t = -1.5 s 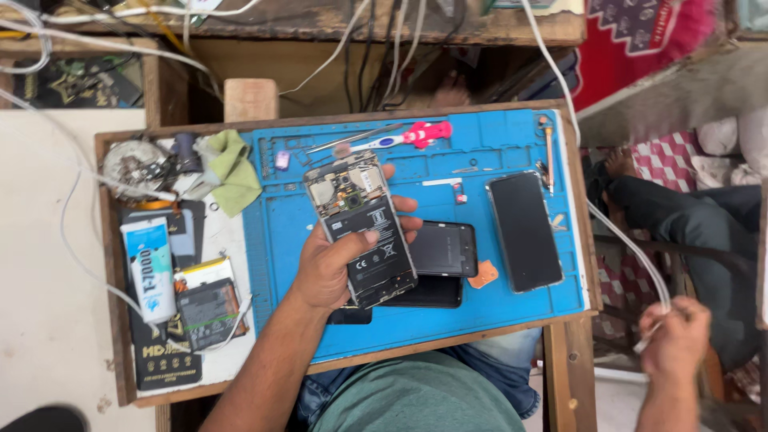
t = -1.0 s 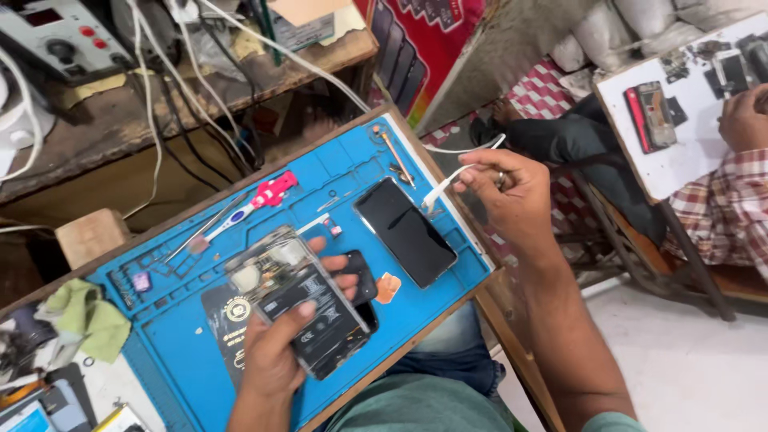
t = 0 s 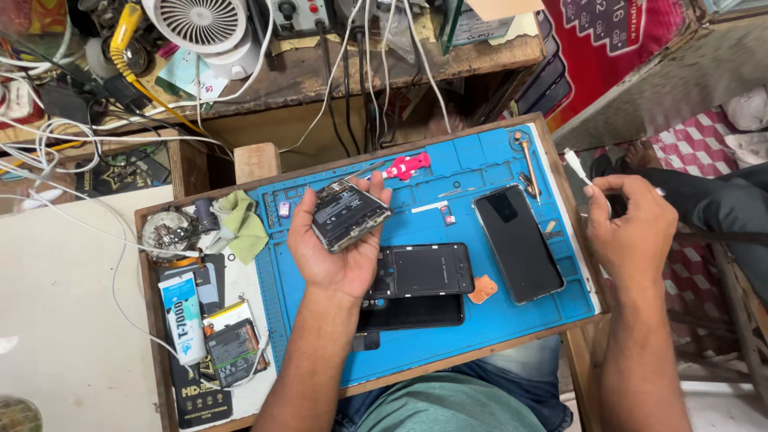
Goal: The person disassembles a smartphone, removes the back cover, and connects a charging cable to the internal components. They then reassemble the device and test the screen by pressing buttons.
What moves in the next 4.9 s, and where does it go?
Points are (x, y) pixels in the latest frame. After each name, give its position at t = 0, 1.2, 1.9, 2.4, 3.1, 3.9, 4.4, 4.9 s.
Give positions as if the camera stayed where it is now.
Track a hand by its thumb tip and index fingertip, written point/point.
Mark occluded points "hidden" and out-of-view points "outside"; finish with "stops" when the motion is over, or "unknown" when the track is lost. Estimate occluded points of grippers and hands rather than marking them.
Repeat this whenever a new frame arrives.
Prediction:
white-front smartphone with exposed battery: (346, 214) (366, 204) (371, 211) (374, 212) (389, 221) (449, 252) (453, 255) (456, 254)
white charging cable: (580, 172) (438, 236) (466, 250) (463, 254) (461, 275) (475, 333) stops
left hand: (307, 190)/(348, 181) (365, 196)/(366, 151) (402, 219)/(363, 150) (406, 218)/(369, 152) (421, 233)/(402, 164) (465, 279)/(478, 257) (470, 277)/(482, 259) (472, 277)/(483, 255)
right hand: (591, 187)/(600, 187) (437, 246)/(453, 232) (462, 259)/(481, 245) (458, 259)/(477, 249) (450, 272)/(473, 256) (471, 230)/(468, 220) stops

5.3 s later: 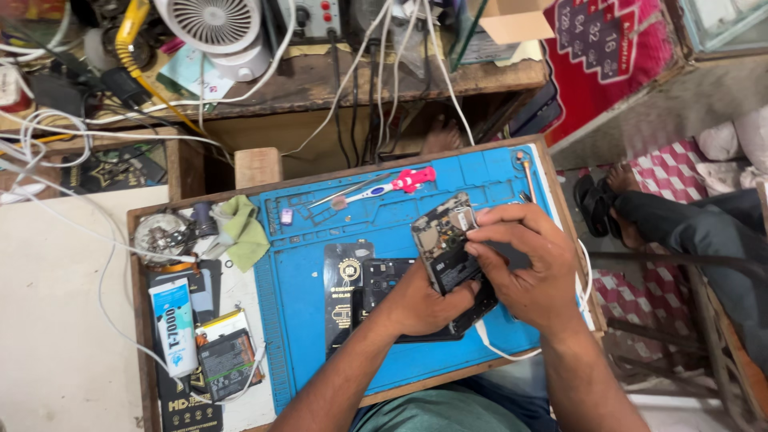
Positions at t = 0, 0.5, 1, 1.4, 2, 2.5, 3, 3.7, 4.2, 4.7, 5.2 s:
white-front smartphone with exposed battery: (454, 262) (447, 258) (445, 254) (449, 253) (451, 259) (455, 264) (451, 254) (427, 243) (456, 210) (449, 226) (453, 231)
white charging cable: (484, 336) (490, 331) (583, 303) (585, 292) (500, 311) (496, 329) (493, 329) (493, 304) (498, 294) (466, 302) (477, 309)
left hand: (472, 288)/(477, 274) (468, 286)/(477, 270) (476, 280)/(482, 223) (479, 288)/(469, 207) (472, 284)/(469, 210) (475, 293)/(480, 275) (468, 287)/(474, 269) (459, 262)/(445, 209) (435, 237)/(405, 180) (418, 220)/(412, 189) (429, 228)/(422, 198)
right hand: (466, 247)/(474, 232) (462, 246)/(470, 231) (462, 252)/(467, 237) (464, 254)/(470, 238) (477, 241)/(484, 214) (460, 240)/(458, 204) (456, 232)/(458, 203) (447, 328)/(473, 266) (494, 257)/(485, 245) (473, 273)/(465, 262) (477, 278)/(467, 262)

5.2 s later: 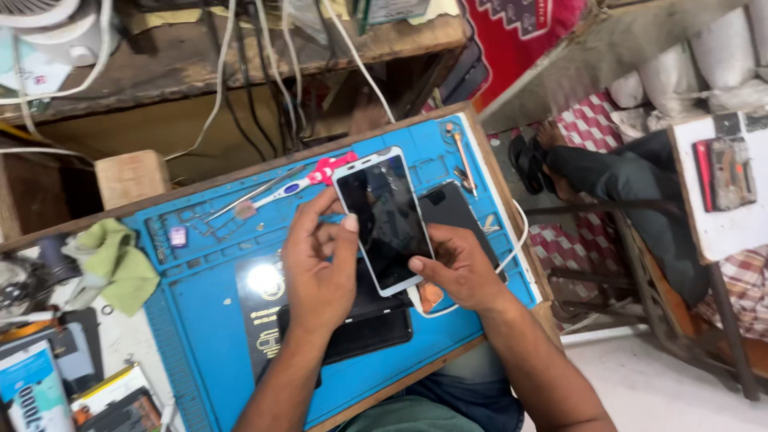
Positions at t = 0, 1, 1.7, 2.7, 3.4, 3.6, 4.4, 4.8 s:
white-front smartphone with exposed battery: (384, 222) (400, 213) (405, 207) (388, 219) (379, 217) (377, 218) (373, 211) (411, 191)
white charging cable: (418, 302) (434, 295) (439, 291) (414, 296) (402, 294) (402, 293) (396, 289) (422, 287)
left hand: (356, 225)/(343, 192) (261, 186)/(208, 146) (234, 213)/(194, 189) (370, 266)/(364, 231) (360, 266)/(356, 234) (357, 265)/(354, 234) (352, 261)/(350, 227) (305, 245)/(308, 210)
right hand: (416, 267)/(403, 251) (431, 244)/(408, 234) (437, 237)/(413, 226) (414, 258)/(401, 242) (417, 247)/(398, 244) (424, 243)/(400, 239) (419, 239)/(395, 241) (452, 224)/(420, 216)

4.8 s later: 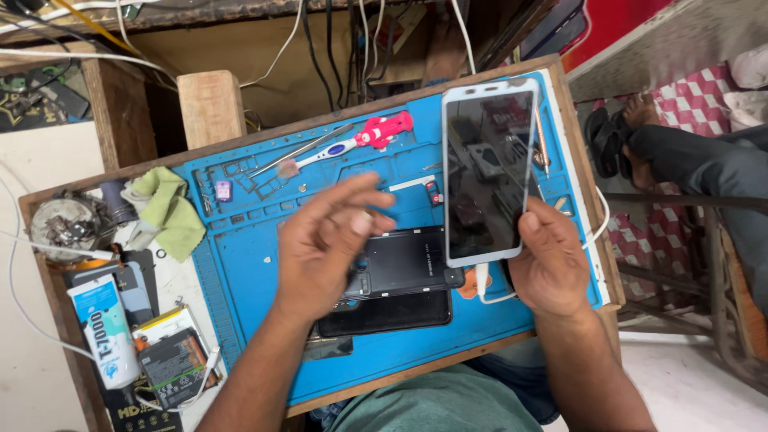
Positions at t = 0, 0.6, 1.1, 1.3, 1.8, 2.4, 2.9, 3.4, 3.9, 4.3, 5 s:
white-front smartphone with exposed battery: (488, 173) (512, 161) (516, 166) (514, 162) (536, 155) (522, 156) (513, 163) (478, 183) (471, 186) (471, 190) (459, 195)
white charging cable: (482, 282) (497, 277) (504, 280) (504, 278) (513, 278) (504, 279) (501, 282) (481, 281) (476, 279) (477, 282) (471, 285)
black inner phone back cover: (400, 263) (400, 263) (400, 263) (391, 266) (332, 222) (373, 252) (389, 252) (396, 256) (398, 260) (400, 261) (453, 247)
left hand: (365, 220)/(372, 180) (304, 198)/(297, 166) (336, 333)/(331, 226) (340, 329)/(339, 230) (284, 290)/(261, 204) (336, 298)/(330, 219) (349, 300)/(348, 215) (349, 301)/(349, 211) (352, 308)/(350, 220) (351, 311)/(348, 217) (381, 257)/(373, 209)
right hand: (532, 219)/(493, 202) (552, 207)/(512, 196) (557, 211)/(515, 200) (556, 210)/(517, 198) (569, 207)/(528, 187) (560, 212)/(520, 192) (553, 215)/(514, 191) (524, 220)/(493, 201) (515, 220)/(482, 206) (514, 223)/(480, 210) (507, 225)/(475, 226)

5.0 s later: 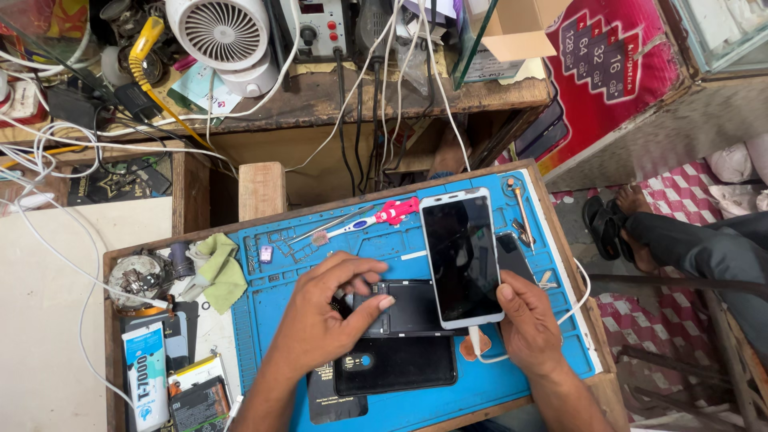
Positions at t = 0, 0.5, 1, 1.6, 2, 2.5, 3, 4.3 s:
white-front smartphone with exposed battery: (462, 258) (386, 293) (381, 304) (384, 301) (383, 309) (362, 305) (365, 298) (359, 299)
white charging cable: (475, 341) (524, 365) (506, 370) (511, 367) (520, 363) (411, 372) (401, 368) (415, 359)
left hand: (392, 307)/(387, 267) (356, 291)/(398, 237) (300, 291)/(366, 226) (320, 299)/(381, 231) (316, 306)/(391, 239) (277, 280)/(379, 229) (269, 280)/(383, 231) (288, 277)/(361, 231)
right hand: (505, 285)/(477, 286) (396, 348)/(407, 314) (381, 353)/(368, 308) (375, 357)/(372, 308) (374, 363)/(396, 281) (364, 411)/(386, 292) (389, 383)/(402, 294) (387, 366)/(393, 310)

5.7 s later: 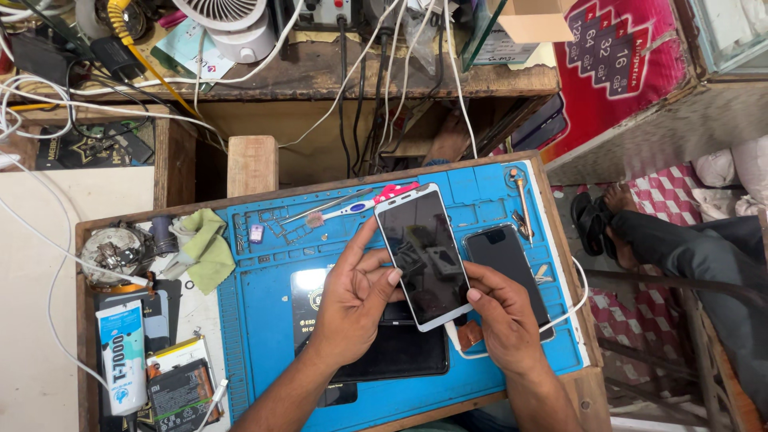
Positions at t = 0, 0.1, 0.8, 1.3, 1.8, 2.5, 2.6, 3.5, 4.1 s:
white charging cable: (454, 336) (451, 336) (450, 345) (442, 337) (444, 336) (444, 344) (444, 344) (441, 345) (439, 339)
right hand: (473, 293)/(455, 266) (472, 293)/(455, 266) (477, 304)/(445, 267) (470, 313)/(443, 263) (465, 309)/(449, 270) (463, 311)/(446, 275) (462, 311)/(446, 275) (461, 307)/(445, 272) (459, 303)/(442, 267)

